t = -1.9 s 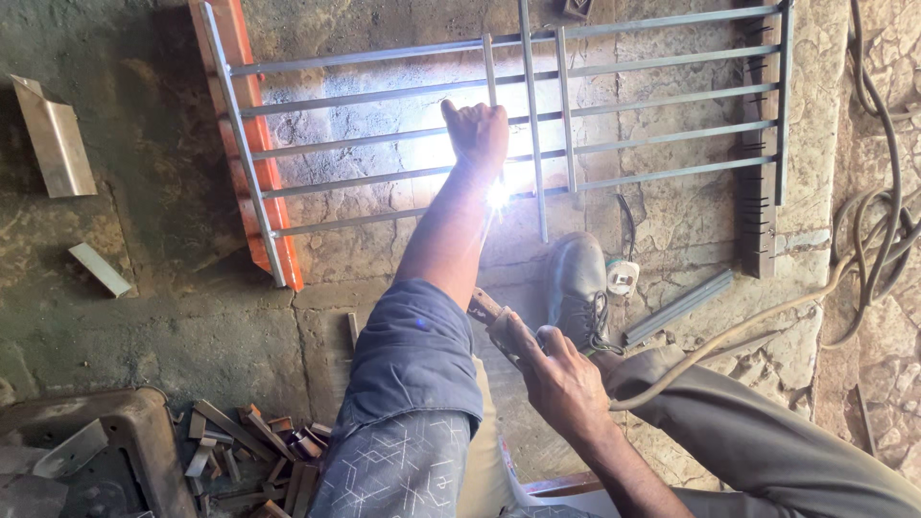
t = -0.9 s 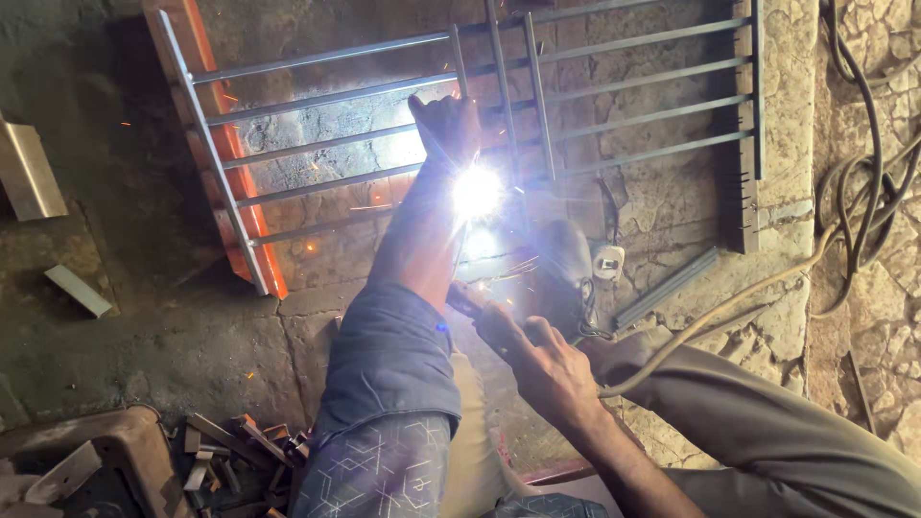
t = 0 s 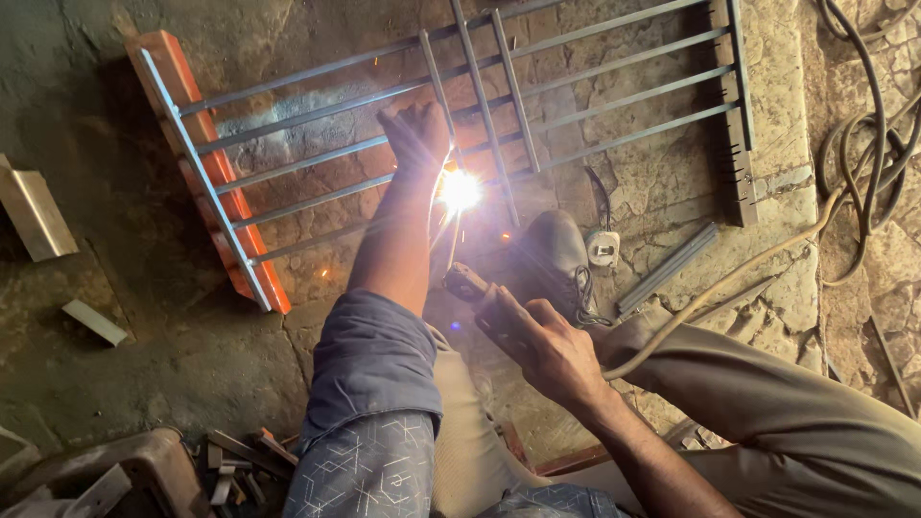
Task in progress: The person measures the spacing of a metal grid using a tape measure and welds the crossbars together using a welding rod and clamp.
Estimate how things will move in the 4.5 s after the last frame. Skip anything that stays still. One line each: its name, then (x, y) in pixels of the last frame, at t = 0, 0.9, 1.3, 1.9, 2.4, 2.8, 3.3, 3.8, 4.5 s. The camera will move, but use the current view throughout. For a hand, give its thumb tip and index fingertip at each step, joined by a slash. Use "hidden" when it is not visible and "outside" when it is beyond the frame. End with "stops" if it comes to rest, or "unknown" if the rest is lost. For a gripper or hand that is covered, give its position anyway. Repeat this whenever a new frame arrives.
welding electrode holder: (497, 311) (726, 307) (666, 235) stops
white and green tape measure: (603, 249) (603, 249) (603, 249) (598, 238) outside outside outside outside outside
short steel crossbar: (515, 92) (515, 92) (515, 92) (515, 92) (515, 92) (515, 92) (551, 49) (542, 60) (541, 62)
left hand: (436, 124)/(436, 123) (439, 148)/(415, 145) (450, 122)/(423, 128) (492, 125)/(491, 85) (580, 24)/outside outside (557, 75)/(530, 48) (546, 74)/(529, 61) (544, 76)/(528, 64)
right hand: (508, 338)/(505, 286) (721, 333)/(755, 295) (643, 265)/(679, 232) (603, 258)/(583, 228) outside outside outside outside outside

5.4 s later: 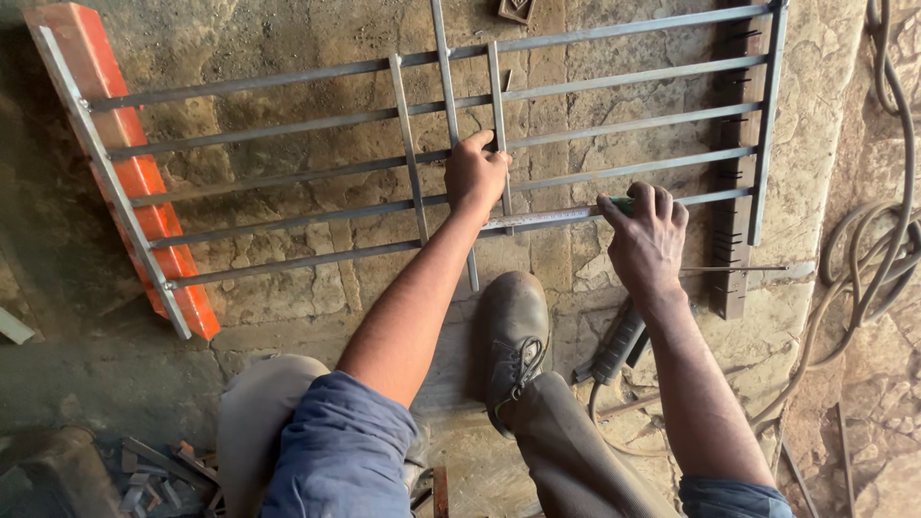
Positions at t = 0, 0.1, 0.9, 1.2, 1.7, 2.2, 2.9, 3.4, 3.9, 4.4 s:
welding electrode holder: (619, 342) (619, 342) (619, 342) (625, 318) (632, 307) (679, 311) (679, 256) (608, 223) (598, 216) (596, 221)
white and green tape measure: (625, 209) (624, 210) (577, 324) (558, 320) stops
short steel crossbar: (501, 138) (500, 140) (511, 149) (500, 160) (523, 143) (551, 142) (517, 143) (509, 149) stops
left hand: (502, 155)/(488, 133) (501, 155)/(487, 135) (493, 156)/(485, 138) (473, 159)/(454, 134) (505, 124)/(501, 114) (501, 125)/(498, 109) (498, 142)/(497, 127) (499, 149)/(485, 119) stops
right hand: (627, 225)/(600, 201) (626, 225)/(598, 202) (581, 337)/(583, 300) (604, 351)/(639, 332) (605, 335)/(659, 324) (653, 344)/(704, 324) (677, 267)/(720, 208) (596, 231)/(653, 172) (580, 228)/(642, 167) (616, 206)/(606, 172)

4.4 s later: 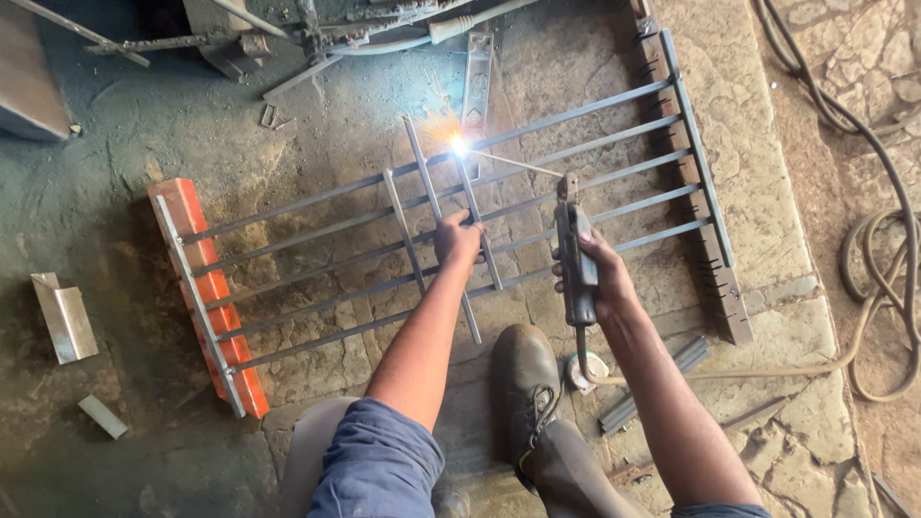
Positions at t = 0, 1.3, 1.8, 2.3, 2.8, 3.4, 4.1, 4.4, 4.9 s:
welding electrode holder: (576, 256) (566, 251) (560, 249) (557, 245) (557, 249) (562, 251) (625, 269) (696, 327) (568, 390)
short steel crossbar: (479, 219) (478, 209) (481, 224) (478, 218) (478, 215) (481, 216) (483, 218) (495, 211) (493, 206)
left hand: (481, 224)/(470, 209) (485, 215)/(467, 193) (478, 218)/(466, 209) (479, 220)/(464, 196) (484, 218)/(473, 197) (480, 216)/(470, 201) (485, 221)/(480, 226) (497, 216)/(478, 206) (495, 209)/(471, 201)
right hand: (581, 237)/(571, 216) (552, 256)/(587, 206) (545, 255)/(580, 201) (545, 253)/(578, 204) (547, 251)/(575, 207) (551, 256)/(578, 209) (628, 265)/(649, 222) (699, 332)/(720, 270) (573, 434)/(569, 376)

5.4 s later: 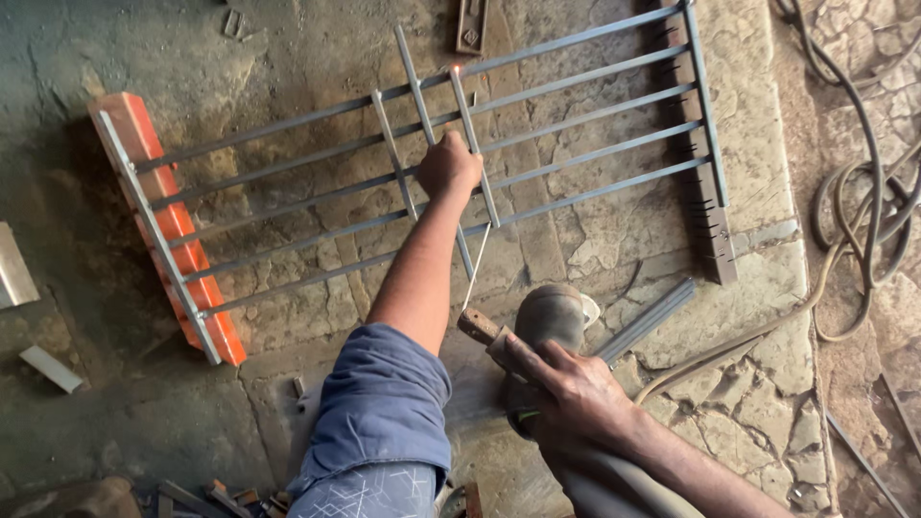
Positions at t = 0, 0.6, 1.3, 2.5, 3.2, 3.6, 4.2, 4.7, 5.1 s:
welding electrode holder: (515, 353) (517, 345) (515, 348) (498, 323) (609, 311) (743, 356) (791, 440) (720, 386) (719, 384)
short steel crossbar: (476, 148) (472, 144) (468, 145) (507, 132) (531, 131) stops
left hand: (478, 156)/(458, 149) (475, 156)/(455, 153) (471, 152)/(458, 146) (470, 144)/(452, 138) (464, 140)/(451, 154) (485, 140)/(468, 159) (486, 119)/(457, 118) (522, 172)/(489, 170) (538, 216)/(507, 218)
right hand: (527, 397)/(509, 333) (528, 389)/(513, 327) (532, 392)/(513, 330) (521, 363)/(522, 302) (613, 337)/(637, 285) (741, 364)/(778, 340) (807, 447)/(839, 424) (726, 403)/(769, 399) (750, 394)/(776, 413)

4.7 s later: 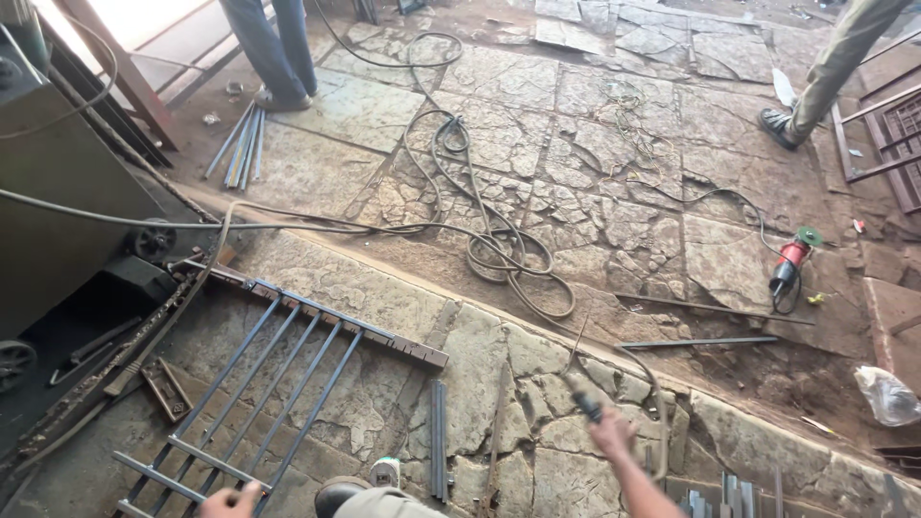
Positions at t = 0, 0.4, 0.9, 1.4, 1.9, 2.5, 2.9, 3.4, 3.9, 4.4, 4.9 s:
welding electrode holder: (590, 407) (569, 411) (562, 421) stops
white and green tape measure: (384, 473) (384, 473) (384, 473) hidden hidden (370, 410) (401, 356) (511, 326) (522, 306) (511, 332) (512, 342)
bundle of short steel bars: (437, 439) (437, 439) (437, 439) (437, 439) (437, 439) (437, 439) (437, 439) (437, 439) (437, 439) (437, 439) (416, 417)
left hand: (267, 465)/(252, 487) (308, 474)/(293, 497) (384, 433)/(367, 429) (402, 430)/(383, 426) (404, 428)/(383, 422) (396, 391)/(373, 383) (385, 354)/(392, 364) (382, 341)/(397, 355) (411, 342)/(415, 357) (440, 426)/(417, 420) (429, 453)/(418, 434)
right hand: (586, 417)/(600, 383) (563, 402)/(596, 390) (479, 403)/(488, 376) (428, 398)/(429, 378) (411, 407)/(413, 389) (399, 400)/(400, 375) (391, 366)/(394, 341) (494, 322)/(493, 307) (504, 322)/(501, 298) (517, 361)/(502, 335) (521, 366)/(505, 338)

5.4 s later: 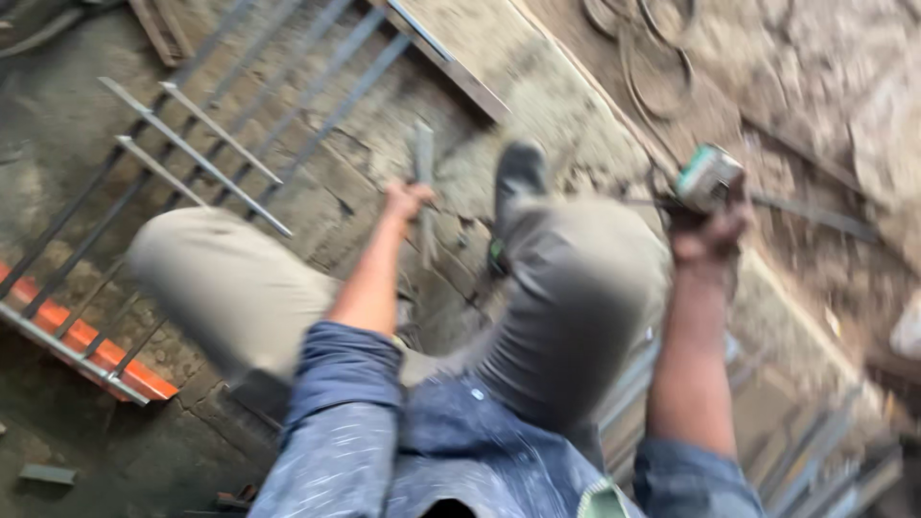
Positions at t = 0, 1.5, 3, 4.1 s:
bundle of short steel bars: (424, 194) (275, 127) (53, 261) (201, 364)
left hand: (433, 193)/(423, 184) (297, 101)/(292, 92) (126, 262)/(110, 261) (256, 335)/(258, 338)
right hand: (747, 172)/(716, 156) (556, 195)/(567, 181) (519, 132)/(528, 136) (538, 79)/(544, 87)

